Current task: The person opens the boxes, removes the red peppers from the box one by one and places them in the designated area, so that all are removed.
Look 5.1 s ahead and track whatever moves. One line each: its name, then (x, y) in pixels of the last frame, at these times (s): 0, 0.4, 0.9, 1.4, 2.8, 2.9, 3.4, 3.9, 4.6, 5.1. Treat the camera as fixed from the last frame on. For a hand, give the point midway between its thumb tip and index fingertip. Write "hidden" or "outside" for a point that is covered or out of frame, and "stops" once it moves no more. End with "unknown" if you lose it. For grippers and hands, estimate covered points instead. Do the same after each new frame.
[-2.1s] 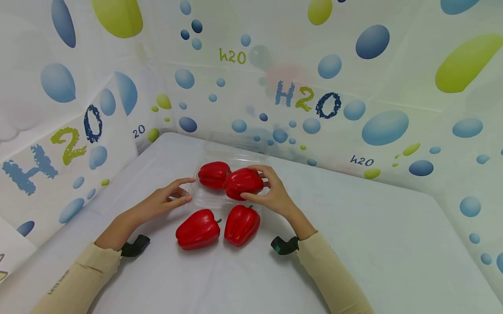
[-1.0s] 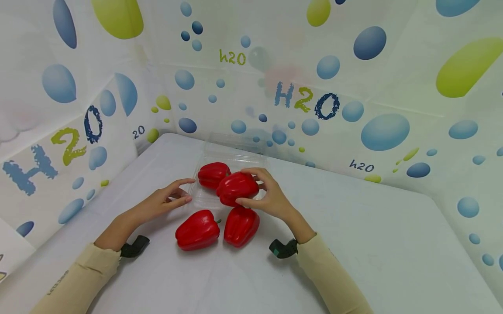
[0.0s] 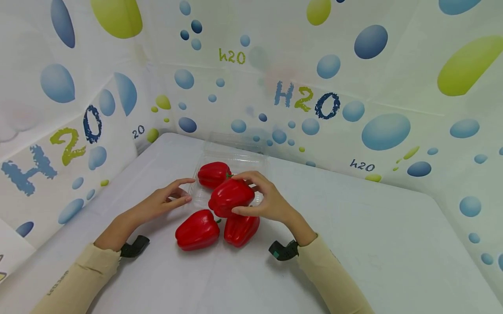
red bell pepper: (231, 198) (229, 202) (227, 210) (226, 215) (219, 233) (218, 234) (216, 241) (214, 248) (211, 253) (211, 256)
right hand: (228, 193) (226, 198) (223, 205) (222, 211) (216, 228) (215, 229) (212, 236) (209, 241) (208, 247) (207, 250)

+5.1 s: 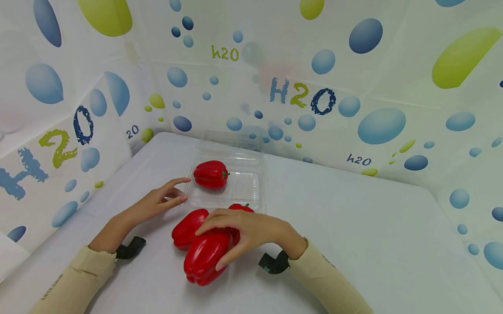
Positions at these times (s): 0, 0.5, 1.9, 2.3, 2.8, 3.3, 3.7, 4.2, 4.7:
red bell pepper: (207, 256) (206, 261) (207, 268) stops
right hand: (203, 250) (201, 254) (202, 263) stops

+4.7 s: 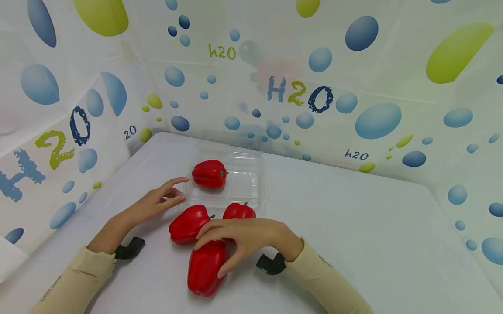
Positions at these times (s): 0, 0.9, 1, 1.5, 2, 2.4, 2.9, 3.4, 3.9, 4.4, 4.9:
right hand: (203, 262) (208, 252) (209, 250) (211, 239) (215, 231) (215, 224) (217, 216) (220, 206) (221, 200) (221, 197) (221, 190)

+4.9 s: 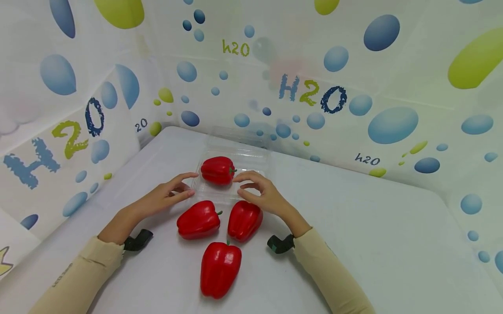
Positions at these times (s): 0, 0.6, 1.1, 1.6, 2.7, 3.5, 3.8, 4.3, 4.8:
right hand: (230, 187) (228, 178) (227, 174) (224, 172) stops

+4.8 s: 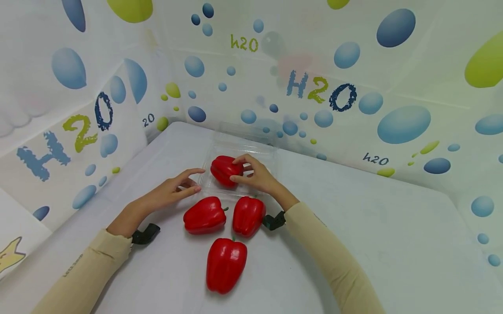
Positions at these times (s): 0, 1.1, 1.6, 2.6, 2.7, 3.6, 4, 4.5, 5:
red bell pepper: (226, 171) (227, 172) (227, 173) (229, 174) (229, 174) (234, 173) (236, 172) (238, 174) (241, 177)

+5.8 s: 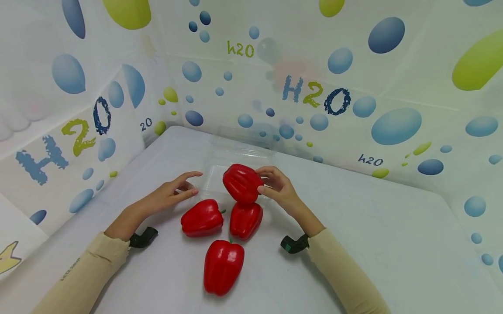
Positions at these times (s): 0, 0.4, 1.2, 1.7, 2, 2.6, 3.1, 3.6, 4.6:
red bell pepper: (243, 183) (247, 185) (253, 188) (257, 190) (258, 192) (261, 195) (263, 198) (266, 202) (270, 209)
right hand: (251, 179) (255, 181) (262, 183) (265, 184) (267, 186) (270, 188) (272, 189) (274, 191) (274, 197)

